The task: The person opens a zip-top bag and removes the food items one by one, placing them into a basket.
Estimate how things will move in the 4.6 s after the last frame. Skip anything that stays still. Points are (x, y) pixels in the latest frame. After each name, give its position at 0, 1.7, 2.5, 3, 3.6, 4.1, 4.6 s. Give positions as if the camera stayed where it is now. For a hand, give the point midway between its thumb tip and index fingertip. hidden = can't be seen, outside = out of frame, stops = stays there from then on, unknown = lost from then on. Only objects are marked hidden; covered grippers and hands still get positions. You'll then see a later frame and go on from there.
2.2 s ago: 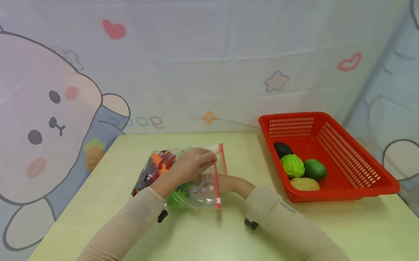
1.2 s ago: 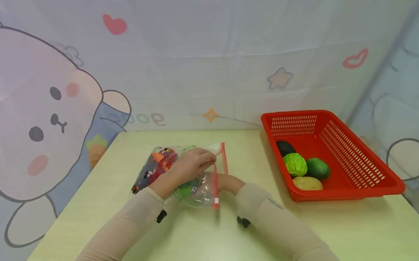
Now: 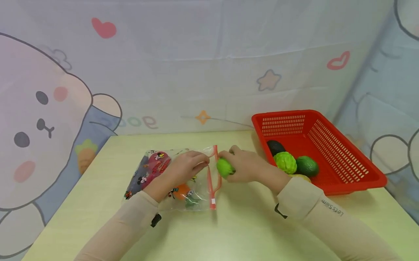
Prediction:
light green cabbage: (227, 167) (321, 175) stops
right hand: (221, 164) (310, 171) (276, 151) (217, 173) (194, 172) (197, 165) (195, 166)

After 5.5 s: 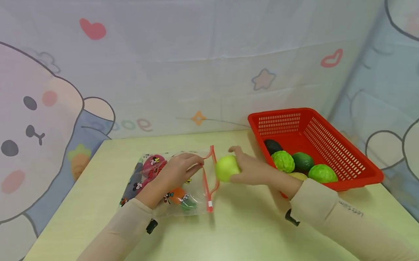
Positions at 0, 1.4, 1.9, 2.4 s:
yellow-green pear: (227, 168) (321, 154) hidden hidden
right hand: (226, 161) (307, 150) unknown

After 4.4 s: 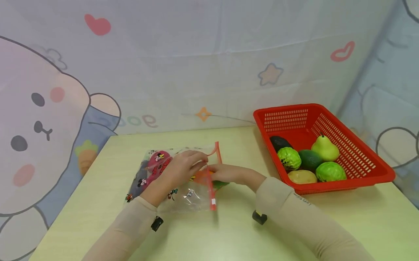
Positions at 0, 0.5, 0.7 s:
orange carrot with green leaves: (202, 175) (228, 171) hidden
right hand: (202, 174) (233, 173) unknown

